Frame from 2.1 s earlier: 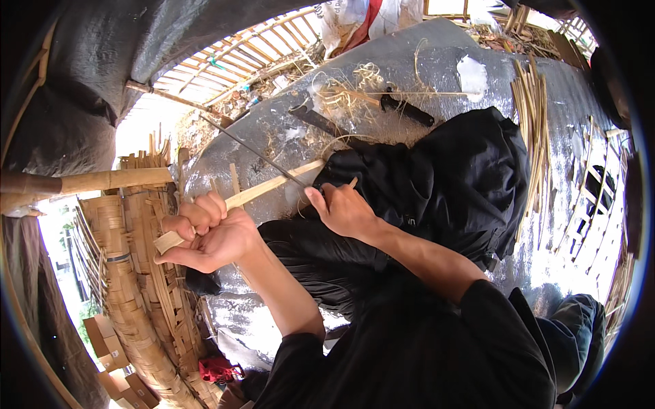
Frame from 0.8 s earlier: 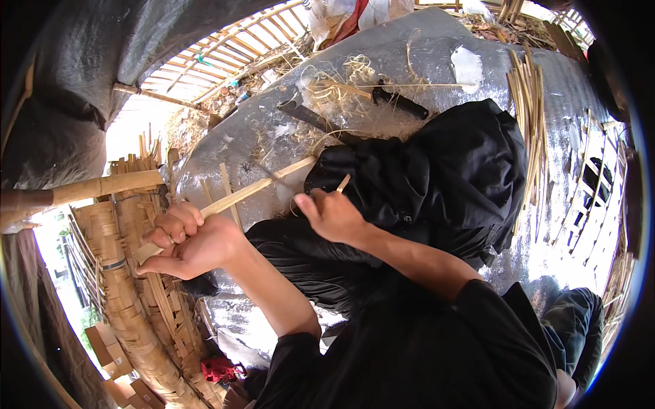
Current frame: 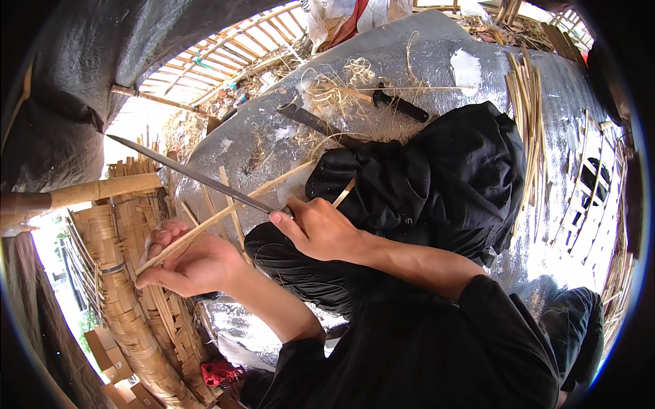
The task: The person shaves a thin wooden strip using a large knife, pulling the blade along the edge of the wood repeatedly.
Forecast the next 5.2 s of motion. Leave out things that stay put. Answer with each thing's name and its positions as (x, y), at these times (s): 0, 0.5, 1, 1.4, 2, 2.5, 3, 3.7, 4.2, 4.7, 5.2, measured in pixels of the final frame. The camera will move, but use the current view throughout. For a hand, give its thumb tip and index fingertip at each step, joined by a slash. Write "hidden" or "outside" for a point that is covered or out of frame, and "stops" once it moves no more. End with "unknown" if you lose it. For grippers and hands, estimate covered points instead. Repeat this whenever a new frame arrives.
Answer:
thin bamboo strip: (233, 206) (241, 201) (241, 199) (241, 202) (238, 203) (236, 203) (245, 200) (241, 184) (237, 192) (234, 194) (236, 198)
large knife: (219, 187) (211, 198) (263, 187) (270, 183) (261, 173) (208, 195) (299, 170) (243, 170) (301, 171) (263, 182) (290, 165)
left hand: (135, 286)/(151, 246) (150, 283)/(188, 250) (141, 272)/(181, 245) (141, 273)/(179, 248) (143, 276)/(179, 252) (141, 269)/(181, 244) (141, 265)/(185, 239) (131, 246)/(177, 224) (127, 257)/(169, 236) (126, 256)/(170, 236) (130, 263)/(173, 250)
right hand: (277, 217)/(297, 221) (280, 231)/(298, 235) (296, 209)/(312, 219) (306, 202)/(320, 210) (308, 198)/(327, 210) (281, 220)/(306, 223) (332, 194)/(347, 203) (294, 201)/(309, 209) (323, 191)/(339, 201) (297, 205)/(312, 213) (320, 191)/(336, 203)

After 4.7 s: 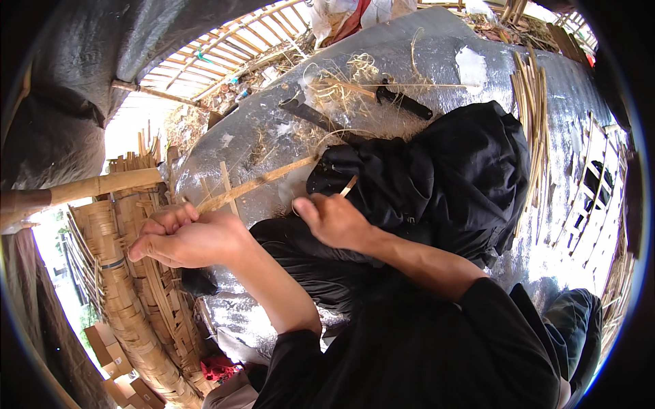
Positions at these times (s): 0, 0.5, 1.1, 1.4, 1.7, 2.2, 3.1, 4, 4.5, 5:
thin bamboo strip: (233, 193) (235, 197) (231, 198) (228, 200) (226, 207) (230, 206) (231, 202) (226, 205) (230, 216) (243, 214)
large knife: (264, 179) (291, 162) (282, 166) (318, 167) (326, 166) (278, 179) (294, 172) (323, 163) (267, 166) (249, 205)
left hand: (125, 257)/(168, 236) (129, 263)/(172, 250) (128, 264)/(170, 246) (128, 269)/(163, 251) (132, 271)/(164, 251) (136, 273)/(177, 252) (132, 269)/(170, 250) (128, 273)/(166, 243) (123, 288)/(165, 268) (136, 281)/(178, 269)
right hand: (298, 203)/(314, 211) (322, 188)/(338, 201) (325, 184)/(345, 196) (343, 185)/(363, 195) (349, 189)/(359, 192) (309, 198)/(325, 206) (319, 190)/(334, 203) (348, 178)/(366, 201) (308, 188)/(330, 205) (295, 222)/(318, 227)

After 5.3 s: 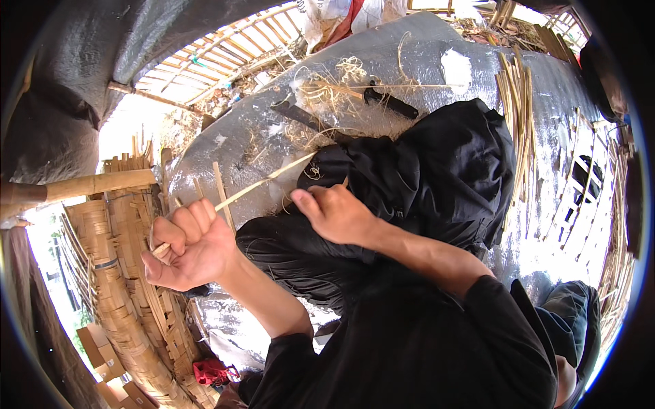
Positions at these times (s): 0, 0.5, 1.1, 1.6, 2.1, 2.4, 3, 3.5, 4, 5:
thin bamboo strip: (241, 193) (247, 184) (249, 187) (234, 189) (228, 191) (228, 192) (233, 196) (232, 195) (235, 198) (316, 116)
large knife: (269, 179) (274, 175) (286, 154) (297, 150) (292, 161) (306, 163) (286, 173) (332, 159) (334, 154) (382, 49)
left hand: (137, 259)/(179, 251) (133, 237)/(179, 237) (135, 251)/(179, 245) (131, 249)/(167, 248) (128, 245)/(161, 246) (130, 248)/(161, 248) (139, 247)/(169, 253) (133, 249)/(162, 250) (140, 268)/(161, 266) (220, 225)/(235, 206)
right hand: (296, 199)/(311, 206) (303, 187)/(314, 200) (319, 177)/(336, 193) (323, 176)/(343, 184) (337, 177)/(357, 190) (340, 181)/(359, 192) (324, 189)/(343, 197) (350, 174)/(368, 187) (360, 173)/(379, 182) (348, 95)/(349, 98)

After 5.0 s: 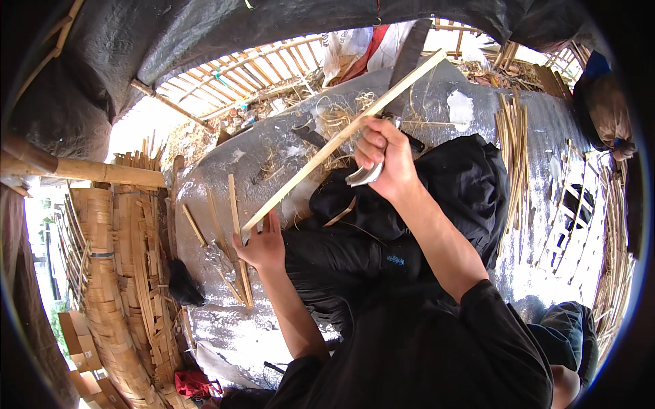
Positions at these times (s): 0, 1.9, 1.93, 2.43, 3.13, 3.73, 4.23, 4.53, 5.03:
thin bamboo strip: (338, 140) (237, 166) (236, 167) (184, 185) (260, 198) (257, 172) (261, 164) (261, 160) (266, 151)
large knife: (400, 87) (293, 85) (295, 86) (288, 100) (279, 148) (240, 158) (245, 159) (263, 152) (277, 154)
left hand: (232, 234)/(248, 218) (127, 123)/(135, 100) (126, 127)/(130, 105) (67, 185)/(49, 176) (142, 195)/(191, 175) (170, 174)/(200, 190) (176, 165)/(199, 185) (184, 161)/(205, 180) (184, 145)/(209, 167)
right hand: (370, 122)/(371, 125) (301, 138)/(311, 159) (306, 136)/(315, 160) (326, 140)/(329, 173) (317, 188)/(329, 210) (291, 197)/(308, 210) (298, 191)/(311, 210) (303, 184)/(317, 201) (312, 187)/(323, 205)

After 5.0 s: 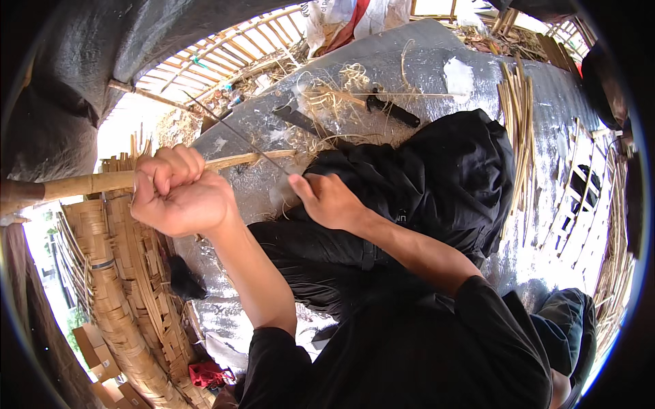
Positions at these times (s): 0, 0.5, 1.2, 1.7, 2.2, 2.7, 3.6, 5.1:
thin bamboo strip: (225, 162) (218, 168) (224, 183) (234, 192) (230, 187) (224, 180) (226, 175) (225, 173)
large knife: (254, 146) (223, 150) (238, 159) (211, 187) (267, 168) (282, 161) (274, 150) (312, 159)
left hand: (132, 176)/(165, 191) (125, 192)/(150, 206) (136, 246)/(166, 246) (157, 262)/(184, 262) (151, 263)/(181, 260) (135, 244)/(163, 247) (126, 242)/(154, 244) (131, 252)/(158, 248)
right hand: (295, 180)/(310, 196) (273, 182)/(289, 201) (287, 189)/(307, 201) (270, 205)/(295, 211) (293, 193)/(308, 202) (299, 186)/(311, 199) (303, 176)/(320, 188) (331, 183)/(348, 195)

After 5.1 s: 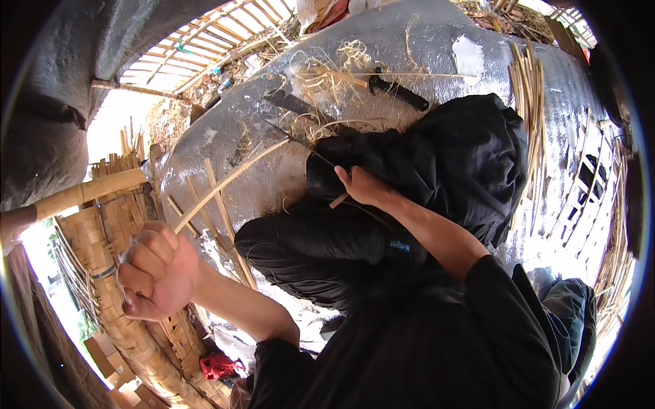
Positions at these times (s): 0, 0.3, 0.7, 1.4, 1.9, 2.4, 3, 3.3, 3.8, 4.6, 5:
thin bamboo strip: (212, 192) (211, 198) (204, 215) (221, 211) (225, 209) (230, 206) (238, 208) (228, 215) (231, 221) (216, 212) (212, 216)
large knife: (310, 149) (312, 153) (287, 155) (217, 198) (242, 179) (292, 155) (268, 161) (307, 152) (274, 169) (298, 153) (227, 193)
left hand: (125, 302)/(153, 287) (121, 300)/(148, 287) (107, 292)/(136, 280) (127, 298)/(164, 295) unknown
right hand: (332, 174)/(350, 185) (337, 177)/(353, 186) (321, 187)/(336, 192) (279, 225)/(299, 227) (297, 199)/(315, 204) (321, 188)/(342, 195) (312, 185)/(335, 194) (330, 172)/(348, 185) (314, 200)/(331, 195) (325, 177)/(342, 188) (285, 223)/(304, 221)

